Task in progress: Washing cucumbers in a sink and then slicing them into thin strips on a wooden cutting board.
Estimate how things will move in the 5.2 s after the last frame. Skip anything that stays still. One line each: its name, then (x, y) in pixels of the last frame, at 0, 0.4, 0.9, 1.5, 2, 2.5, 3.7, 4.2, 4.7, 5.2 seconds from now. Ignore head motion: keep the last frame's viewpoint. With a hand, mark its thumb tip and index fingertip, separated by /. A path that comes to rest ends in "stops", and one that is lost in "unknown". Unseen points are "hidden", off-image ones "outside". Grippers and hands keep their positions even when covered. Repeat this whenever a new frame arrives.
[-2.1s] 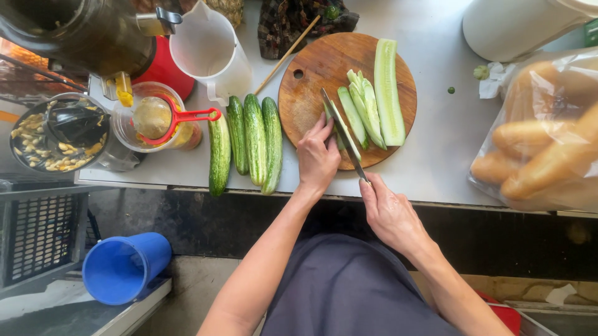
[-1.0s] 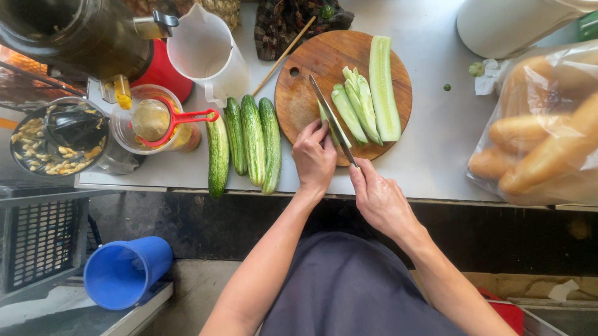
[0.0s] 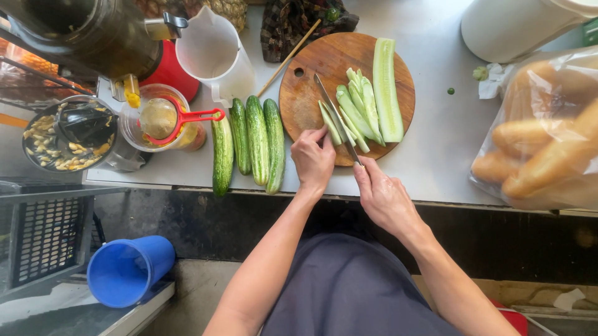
kitchen knife: (341, 127) (337, 131) (335, 132) (363, 110) (326, 144) (364, 128) (354, 123) stops
short cucumber piece: (331, 125) (332, 128) (333, 131) (347, 118) hidden hidden hidden hidden hidden hidden
long cucumber half: (387, 91) (387, 91) (387, 91) (387, 91) (387, 95) (366, 39) (347, 150) stops
pile of cucumber strips: (360, 109) (360, 109) (360, 109) (365, 107) (375, 97) stops
left hand: (328, 133)/(327, 125) (328, 134)/(328, 125) (328, 135)/(330, 127) (336, 110)/(337, 99) (394, 97)/(391, 103) (387, 50)/(365, 29) (344, 136)/(346, 115) stops
right hand: (358, 167)/(352, 161) (354, 171)/(349, 167) (349, 169)/(343, 164) (379, 150)/(370, 143) (350, 179)/(339, 171) (381, 160)/(372, 152) (366, 167)/(361, 154) (361, 158)/(355, 149) stops

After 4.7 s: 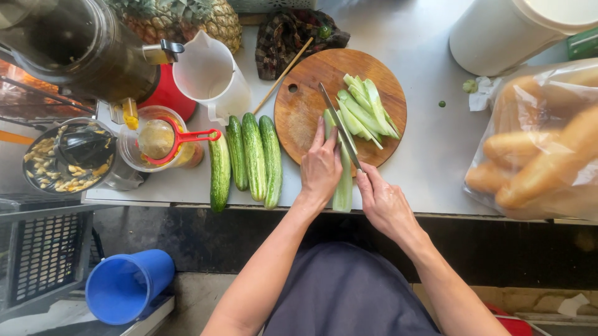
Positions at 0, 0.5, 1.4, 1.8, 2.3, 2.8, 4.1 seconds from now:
kitchen knife: (344, 135) (344, 138) (345, 142) (348, 138) (348, 151) (348, 135) (347, 133)
right hand: (360, 175)/(352, 165) (357, 175)/(350, 166) (359, 178)/(351, 170) (365, 176)/(356, 167) (367, 190)/(360, 184) (366, 175)/(356, 167) (365, 170)/(357, 163)

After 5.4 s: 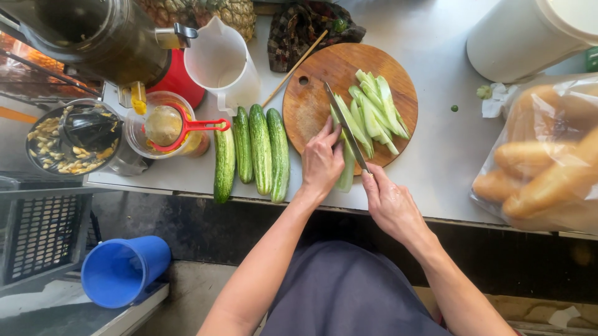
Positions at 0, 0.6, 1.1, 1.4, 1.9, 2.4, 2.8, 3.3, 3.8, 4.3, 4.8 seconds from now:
kitchen knife: (350, 136) (350, 136) (349, 134) (356, 149) (354, 132) (349, 133) (349, 132) (346, 134) (350, 132) (353, 149) (354, 129)
long cucumber half: (346, 156) (347, 153) (344, 151) (345, 152) (343, 143) (345, 147) (343, 144) (344, 148) stops
left hand: (342, 143)/(342, 123) (340, 142)/(340, 122) (339, 138)/(340, 122) (338, 136)/(339, 120) (342, 140)/(337, 120) (340, 141)/(340, 120) (338, 142)/(338, 121) (337, 143)/(337, 121) (339, 141)/(340, 122) (338, 142)/(337, 123) (343, 147)/(348, 135)
right hand: (366, 176)/(358, 167) (367, 170)/(358, 162) (366, 171)/(358, 165) (372, 186)/(364, 183) (370, 166)/(362, 161) (365, 169)/(358, 163) (367, 171)/(360, 163) (359, 169)/(353, 162) (366, 171)/(357, 164) (367, 187)/(361, 183) (367, 164)/(360, 160)

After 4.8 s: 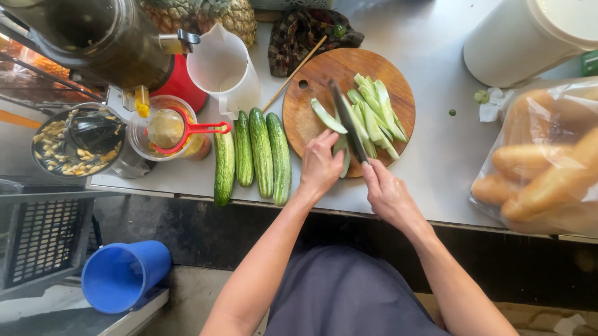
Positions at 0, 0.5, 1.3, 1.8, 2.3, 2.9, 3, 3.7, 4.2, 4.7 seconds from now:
kitchen knife: (352, 132) (364, 122) (350, 130) (344, 131) (342, 132) (346, 147) (341, 137) (340, 137) (337, 137) (341, 134)
long cucumber half: (342, 152) (351, 152) (331, 129) (337, 140) (337, 141) (337, 147) (337, 148) (336, 147) (334, 147) (333, 138)
left hand: (342, 150)/(347, 138) (362, 169)/(352, 139) (338, 140)/(330, 122) (334, 141)/(333, 122) (333, 142)/(334, 125) (332, 143)/(332, 125) (331, 142)/(333, 124) (331, 142)/(334, 125) (334, 150)/(331, 131) (333, 142)/(332, 126)
right hand: (366, 166)/(359, 162) (374, 162)/(365, 158) (364, 167)/(358, 159) (361, 171)/(354, 161) (360, 171)/(352, 162) (360, 182)/(353, 179) (353, 170)/(346, 166) (356, 174)/(349, 168) (352, 173)/(345, 166) (358, 173)/(351, 166)

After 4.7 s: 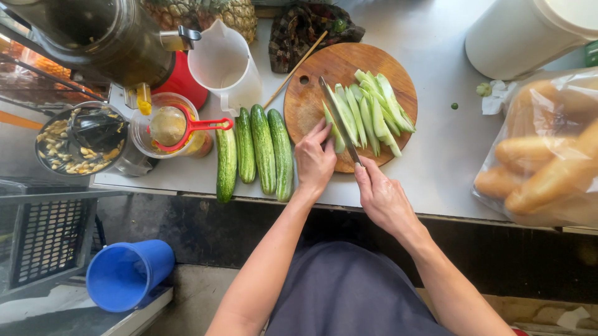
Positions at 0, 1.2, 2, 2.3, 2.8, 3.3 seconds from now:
kitchen knife: (343, 129) (342, 134) (334, 132) (342, 135) stops
left hand: (334, 137)/(333, 122) (331, 142)/(330, 128) (331, 148)/(324, 135) (329, 146)/(324, 137) stops
right hand: (360, 168)/(353, 160) (358, 172)/(350, 165) (348, 170)/(342, 163) (357, 171)/(351, 164) (354, 180)/(348, 173) (355, 179)/(353, 171)

